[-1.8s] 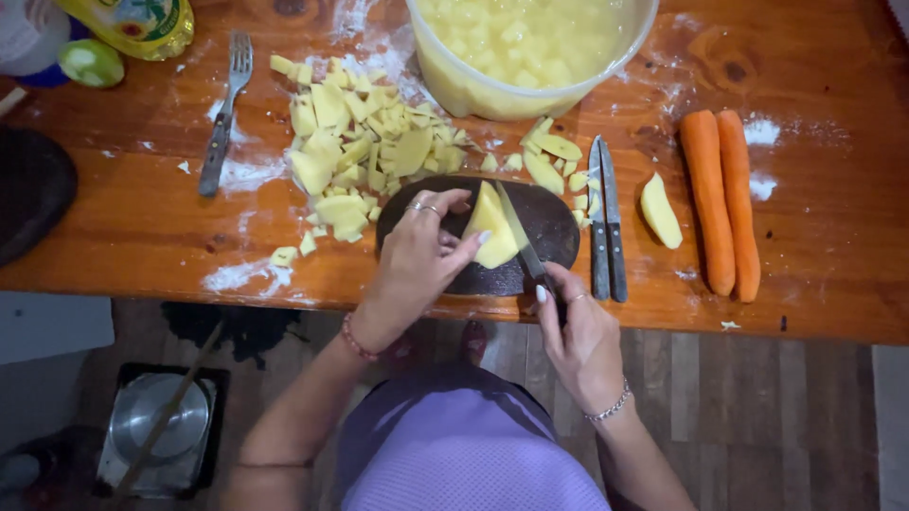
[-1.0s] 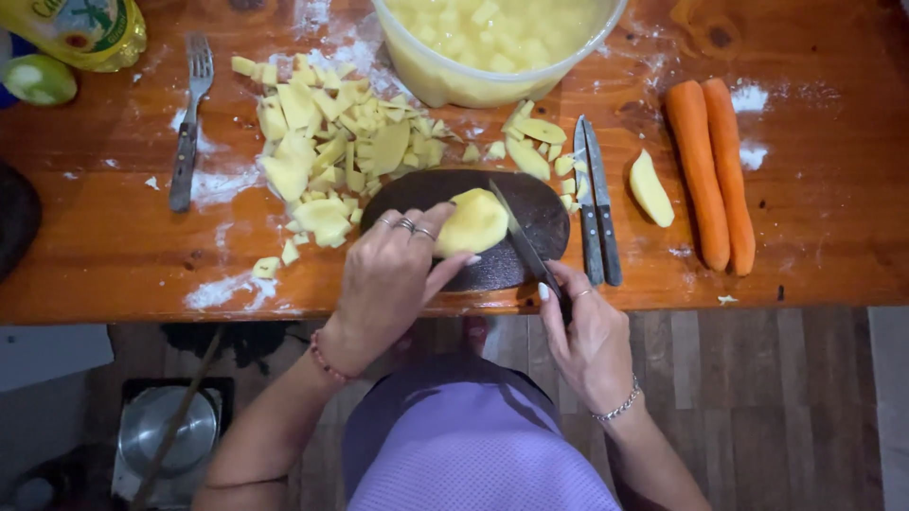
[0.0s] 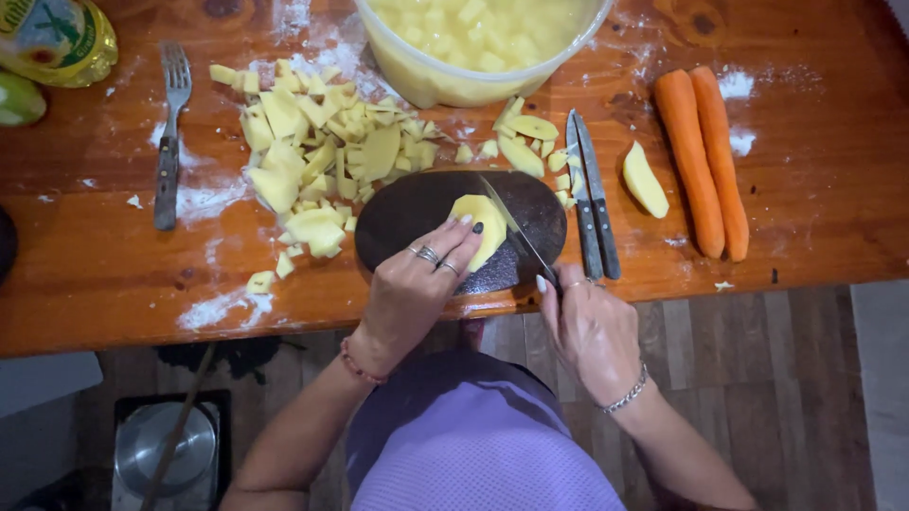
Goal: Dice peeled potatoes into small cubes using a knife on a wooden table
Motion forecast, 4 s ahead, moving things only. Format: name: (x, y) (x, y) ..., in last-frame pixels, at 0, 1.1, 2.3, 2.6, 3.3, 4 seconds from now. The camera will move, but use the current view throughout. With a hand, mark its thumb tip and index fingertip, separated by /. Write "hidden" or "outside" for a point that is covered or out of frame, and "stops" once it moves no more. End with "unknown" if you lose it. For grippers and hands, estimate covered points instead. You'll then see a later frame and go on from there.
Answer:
dark-handled kitchen knife: (524, 240) (522, 238) (508, 259) (502, 270) (486, 247) (488, 253)
left hand: (479, 260)/(484, 236) (473, 256)/(475, 233) (459, 256)/(457, 250) (461, 260)/(458, 251) (464, 259)/(460, 250) (467, 276)/(454, 277)
right hand: (543, 288)/(557, 279) (542, 290)/(562, 286) (543, 308)/(557, 307) (565, 310)/(556, 302) (523, 278)/(544, 288) (512, 276)/(542, 304)

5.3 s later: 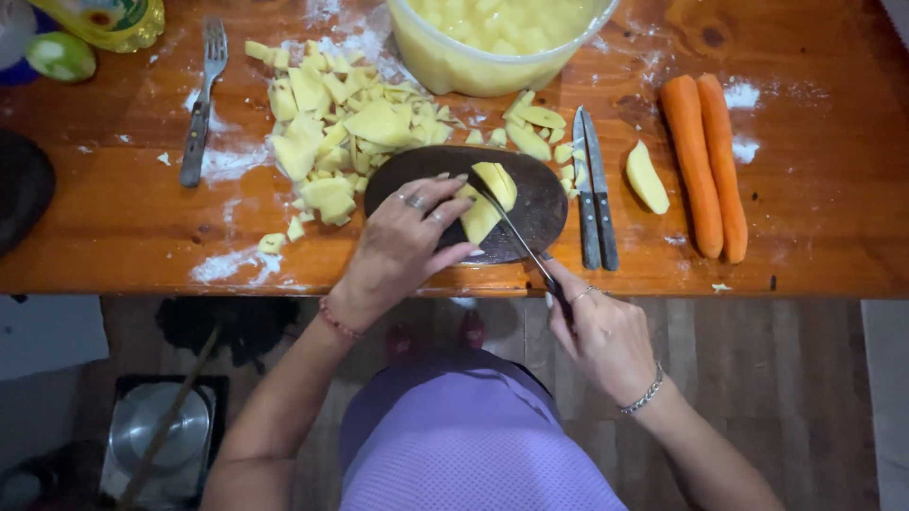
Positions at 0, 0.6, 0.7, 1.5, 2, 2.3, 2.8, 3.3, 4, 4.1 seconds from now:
dark-handled kitchen knife: (523, 244) (486, 228) (486, 231) (483, 225) (499, 221) (499, 225) (485, 218) (476, 223) (463, 215) (463, 215)
peeled potato: (486, 202) (479, 196) (478, 196) (480, 194) (484, 189) (486, 187) (471, 203) (461, 196) stops
left hand: (479, 246)/(472, 204) (477, 238)/(462, 221) (475, 237)/(462, 222) (473, 236)/(459, 214) (483, 228)/(482, 206) (486, 228)/(481, 205) (453, 231)/(449, 196) (436, 222)/(429, 192) (445, 220)/(435, 200) (445, 225)/(433, 198)
right hand: (559, 304)/(548, 269) (516, 297)/(504, 250) (522, 295)/(500, 252) (508, 282)/(494, 237) (523, 284)/(503, 237) (519, 278)/(502, 236) (505, 271)/(489, 228) (499, 284)/(488, 242) (493, 273)/(470, 233) (492, 269)/(472, 227)

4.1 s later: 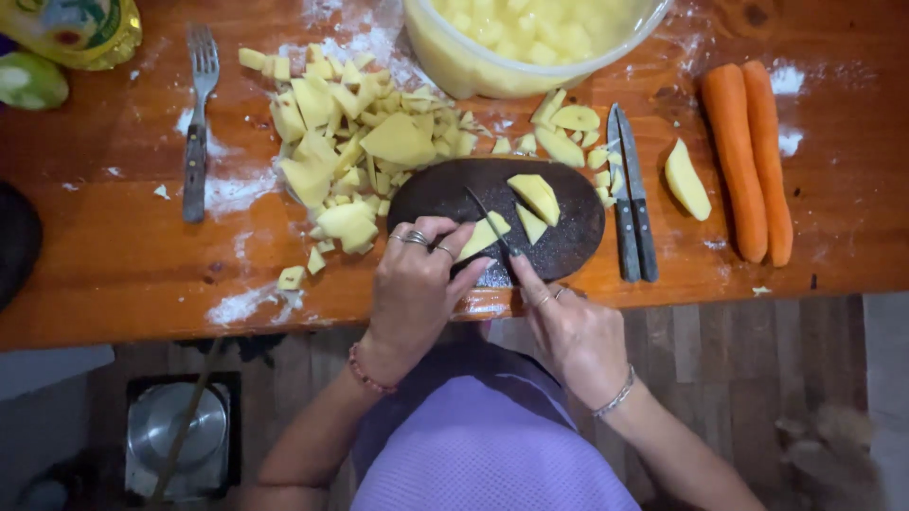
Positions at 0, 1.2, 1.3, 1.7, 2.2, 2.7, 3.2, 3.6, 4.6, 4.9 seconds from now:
dark-handled kitchen knife: (501, 241) (482, 250) (486, 249) (470, 255) (564, 250) (575, 260) (573, 276) (546, 267) (574, 267) (595, 250)
peeled potato: (498, 224) (498, 225) (497, 223) (497, 223) (530, 202) (537, 196) stops
left hand: (484, 256)/(470, 227) (459, 266)/(455, 241) (453, 266)/(451, 248) (451, 269)/(457, 266) (517, 228)/(507, 210) (577, 21)/outside (537, 244)/(537, 229) (519, 254)/(500, 257) (535, 247)/(525, 231) (536, 227)/(513, 238)
right hand: (536, 298)/(513, 257) (512, 306)/(497, 264) (523, 313)/(505, 271) (509, 325)/(486, 274) (584, 312)/(580, 268) (597, 325)/(599, 286) (598, 339)/(598, 301) (580, 333)/(572, 295) (610, 334)/(606, 298) (616, 315)/(617, 272)

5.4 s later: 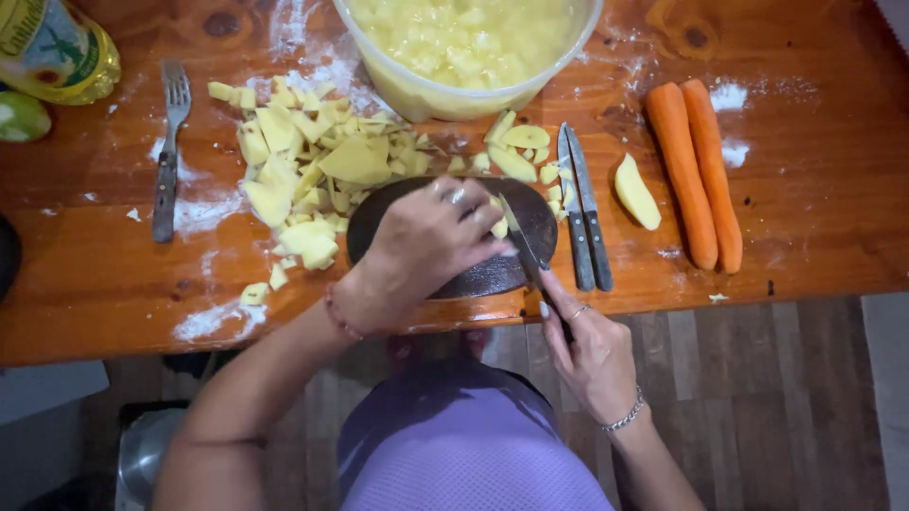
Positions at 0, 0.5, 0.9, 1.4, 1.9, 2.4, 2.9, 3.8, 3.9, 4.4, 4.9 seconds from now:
dark-handled kitchen knife: (527, 255) (515, 255) (471, 275) (465, 272) (462, 262) (456, 276) (454, 267) (462, 283) (459, 290) (508, 284) (479, 265)
peeled potato: (496, 217) (469, 241) (442, 258) (442, 253) (441, 249) (439, 249) (440, 248) (442, 245) (441, 245) (449, 258) (443, 248)
left hand: (518, 249)/(497, 213) (467, 266)/(466, 247) (427, 292)/(434, 274) (419, 289)/(431, 275) (419, 288)/(435, 272) (424, 299)/(432, 278) (427, 297)/(430, 281) (423, 290)/(412, 278) (415, 286)/(404, 271) (432, 285)/(456, 235) (451, 269)/(429, 225)
right hand: (549, 316)/(545, 273) (548, 310)/(534, 272) (519, 330)/(496, 296) (512, 325)/(481, 292) (497, 314)/(471, 272) (502, 342)/(472, 305) (492, 327)/(466, 289) (499, 338)/(483, 299) (504, 345)/(484, 309) (544, 355)/(533, 314) (509, 322)/(493, 281)

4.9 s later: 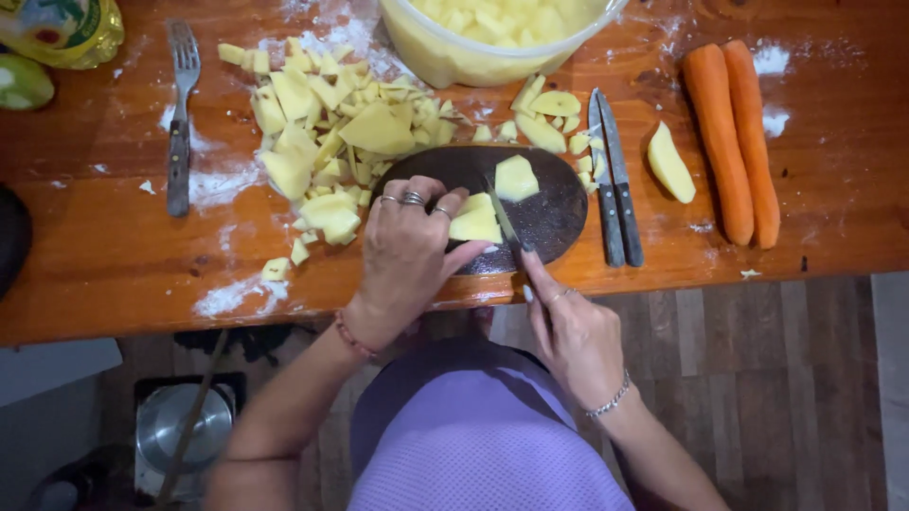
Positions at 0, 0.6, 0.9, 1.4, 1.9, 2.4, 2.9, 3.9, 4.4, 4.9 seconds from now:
dark-handled kitchen knife: (513, 238) (498, 247) (490, 226) (485, 248) (473, 240) (465, 246) (490, 261) (539, 224) stops
peeled potato: (476, 220) (474, 218) (473, 217) (471, 215) (469, 212) (469, 215) (480, 224) (512, 196) stops
left hand: (484, 243)/(463, 195) (475, 245)/(457, 203) (474, 253)/(455, 202) (460, 238)/(446, 221) (451, 242)/(440, 227) (442, 238)/(436, 240) (438, 234)/(437, 230) (504, 206)/(489, 195) (503, 205)/(490, 202) (505, 203)/(487, 190)
right hand: (542, 298)/(528, 255) (531, 311)/(514, 268) (517, 283)/(502, 236) (514, 311)/(496, 268) (509, 310)/(488, 264) (505, 320)/(480, 269) (529, 321)/(511, 276) (572, 291)/(547, 242) stops

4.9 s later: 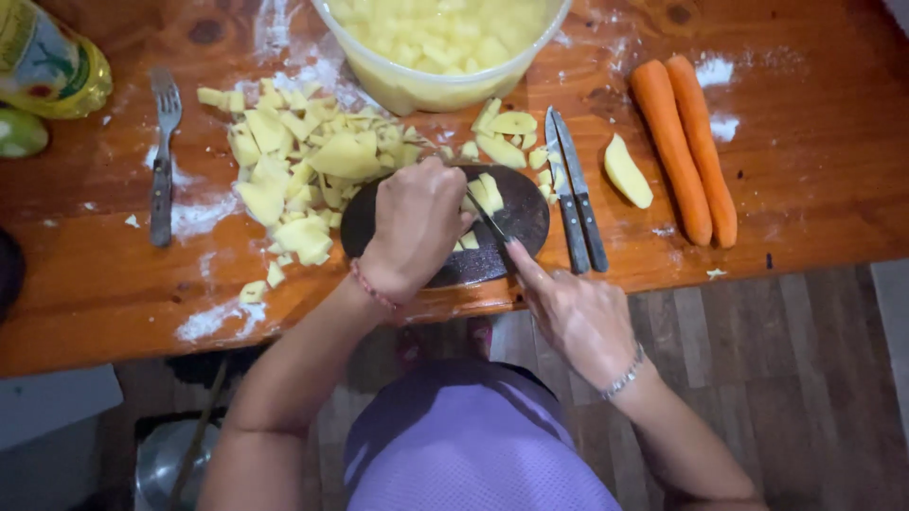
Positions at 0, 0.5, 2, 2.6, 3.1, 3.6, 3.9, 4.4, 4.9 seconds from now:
dark-handled kitchen knife: (498, 234) (533, 252) (533, 230) (521, 230) (579, 203) (523, 76) outside (465, 65) (546, 149)
dark oval cutting board: (446, 226) (446, 226) (446, 226) (446, 220) (449, 204) (454, 60) (459, 43) (463, 115) (436, 243)
peeled potato: (479, 206) (468, 218) (448, 223) (448, 223) (456, 202) (454, 47) outside hidden hidden
left hand: (466, 214)/(448, 203) (477, 172)/(502, 166) (430, 224)/(423, 199) (349, 250)/(329, 217) (334, 209)/(349, 174) (314, 25)/(332, 20) outside/(335, 2) (311, 64)/(339, 61) (317, 245)/(325, 224)
right hand: (532, 288)/(508, 247) (577, 323)/(562, 277) (547, 281)/(547, 245) (535, 276)/(534, 241) (603, 254)/(600, 223) (578, 60)/(552, 56) outside (536, 69)/(510, 55) (591, 177)/(576, 153)

